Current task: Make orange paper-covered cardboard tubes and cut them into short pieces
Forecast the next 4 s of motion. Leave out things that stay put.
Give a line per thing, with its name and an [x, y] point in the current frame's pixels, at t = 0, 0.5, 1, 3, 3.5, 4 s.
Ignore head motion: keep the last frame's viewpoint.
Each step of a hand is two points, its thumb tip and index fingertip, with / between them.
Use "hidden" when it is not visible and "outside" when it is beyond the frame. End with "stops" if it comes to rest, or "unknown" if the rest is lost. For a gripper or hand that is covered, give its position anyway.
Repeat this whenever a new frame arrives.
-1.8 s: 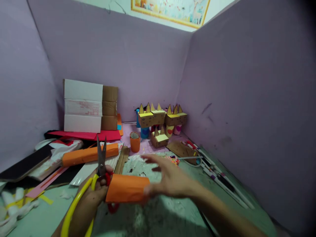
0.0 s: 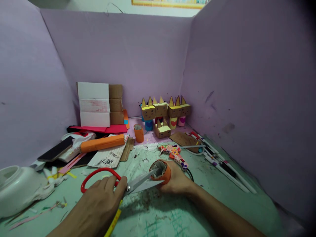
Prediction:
scissors with red and yellow handles: [124, 190] [121, 192] [121, 191] [127, 193] [130, 192] [128, 195]
left hand: [106, 194]/[124, 183] [101, 193]/[118, 192] [103, 191]/[119, 189] [114, 196]/[123, 198] [113, 198]/[123, 197] [115, 202]/[126, 202]
right hand: [159, 188]/[154, 177] [160, 192]/[152, 179] [159, 192]/[151, 180] [155, 188]/[148, 179] [153, 180]/[148, 174] unknown

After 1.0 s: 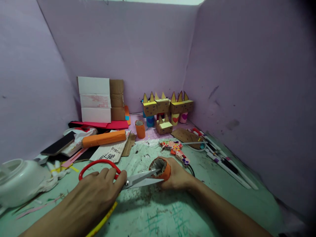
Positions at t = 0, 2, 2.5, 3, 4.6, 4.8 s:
scissors with red and yellow handles: [123, 184] [129, 187] [132, 186] [130, 189] [128, 191] [128, 192]
left hand: [105, 184]/[121, 183] [116, 189]/[125, 191] [116, 191]/[125, 190] [117, 195]/[128, 195] [116, 197]/[126, 198] [116, 199]/[125, 202]
right hand: [160, 186]/[153, 174] [157, 182]/[150, 173] [154, 175]/[150, 168] unknown

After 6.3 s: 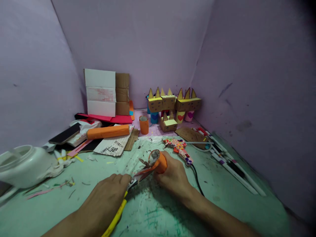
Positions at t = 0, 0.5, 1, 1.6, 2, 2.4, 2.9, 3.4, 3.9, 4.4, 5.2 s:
scissors with red and yellow handles: [130, 184] [134, 186] [125, 184] [129, 185] [129, 185] [129, 187] [126, 189] [126, 188] [127, 189] [126, 191] [130, 185]
short orange cardboard tube: [158, 161] [158, 160] [161, 166] [159, 167] [159, 165] [158, 167] [157, 169] [160, 167] [158, 169] [158, 170] [157, 167]
thin orange paper strip: hidden [149, 171] hidden hidden hidden hidden [135, 195] [139, 189] [141, 184] [141, 183] [136, 187]
left hand: [119, 191]/[128, 191] [119, 202]/[131, 189] [113, 189]/[123, 190] [115, 193]/[124, 196] [116, 191]/[125, 192] [116, 193]/[126, 193] [119, 195]/[121, 200] [111, 194]/[121, 194] [116, 193]/[122, 194] [113, 201]/[119, 203] [119, 192]/[126, 195]
right hand: [158, 170]/[154, 160] [159, 165]/[157, 157] [153, 190]/[148, 164] [155, 181]/[153, 174] [154, 179]/[152, 172] [154, 180]/[152, 173] [151, 186]/[149, 171] [154, 182]/[148, 173] [156, 183]/[149, 174] [156, 183]/[149, 173] [156, 177]/[150, 169]

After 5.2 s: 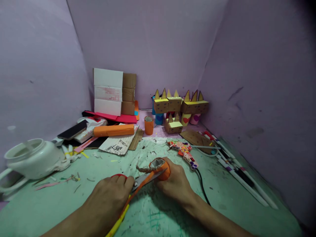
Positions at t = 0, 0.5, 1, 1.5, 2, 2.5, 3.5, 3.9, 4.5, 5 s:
scissors with red and yellow handles: [133, 185] [134, 193] [139, 163] [140, 170] [137, 171] [139, 165] [144, 168] [144, 169] [145, 168] [141, 157]
short orange cardboard tube: [161, 169] [163, 170] [167, 164] [171, 159] [170, 157] [174, 151] [168, 156] [167, 157] [165, 159] [166, 156]
thin orange paper strip: [139, 187] [146, 196] [145, 183] [144, 171] [131, 185] [149, 184] [145, 192] [140, 189] [141, 198] [150, 179]
left hand: [122, 191]/[128, 194] [126, 193]/[130, 194] [134, 162]/[138, 164] [134, 167]/[136, 172] [132, 169]/[134, 175] [132, 167]/[137, 169] [137, 169]/[142, 172] [136, 171]/[139, 174] [139, 167]/[143, 170] [134, 159]/[138, 157]

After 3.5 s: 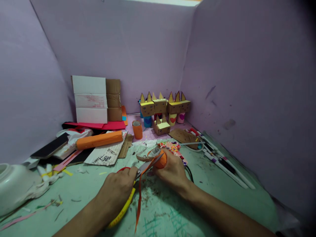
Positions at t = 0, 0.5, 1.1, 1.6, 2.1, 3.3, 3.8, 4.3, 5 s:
scissors with red and yellow handles: [136, 175] [136, 177] [138, 175] [132, 164] hidden [106, 174] [96, 167] [87, 160] [113, 167]
short orange cardboard tube: [159, 159] [158, 160] [157, 162] [156, 159] [157, 160] [147, 135] [139, 133] stops
thin orange paper strip: [139, 201] [134, 199] [136, 209] [144, 186] hidden [125, 177] [113, 178] hidden hidden
left hand: [129, 178]/[134, 180] [128, 180]/[132, 183] [130, 175]/[135, 177] [125, 168]/[129, 165] unknown
right hand: [157, 166]/[154, 157] [156, 168]/[155, 160] [155, 169]/[153, 160] [153, 169]/[154, 161] [150, 175]/[151, 158] [149, 138]/[148, 129] [117, 180]/[119, 168] unknown

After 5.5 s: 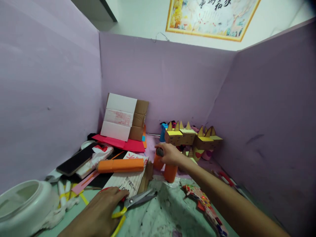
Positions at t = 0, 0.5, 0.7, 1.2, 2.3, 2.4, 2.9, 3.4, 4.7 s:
scissors with red and yellow handles: [124, 205] [111, 196] stops
short orange cardboard tube: [171, 172] [171, 172] [171, 172] [173, 171] [202, 235] outside outside outside outside
short orange cardboard tube: [159, 159] [158, 216] [150, 193] [159, 227] [178, 222] [184, 225] outside outside outside
left hand: [117, 218]/[130, 196] [159, 229]/[151, 184] [167, 208]/[155, 179] [176, 236]/[159, 201] outside/[185, 232] outside/[192, 231] outside outside outside
right hand: [163, 159]/[155, 148] outside/[154, 191] [183, 181]/[182, 158] [172, 173]/[174, 158] outside/[193, 221] outside/[203, 228] outside outside outside

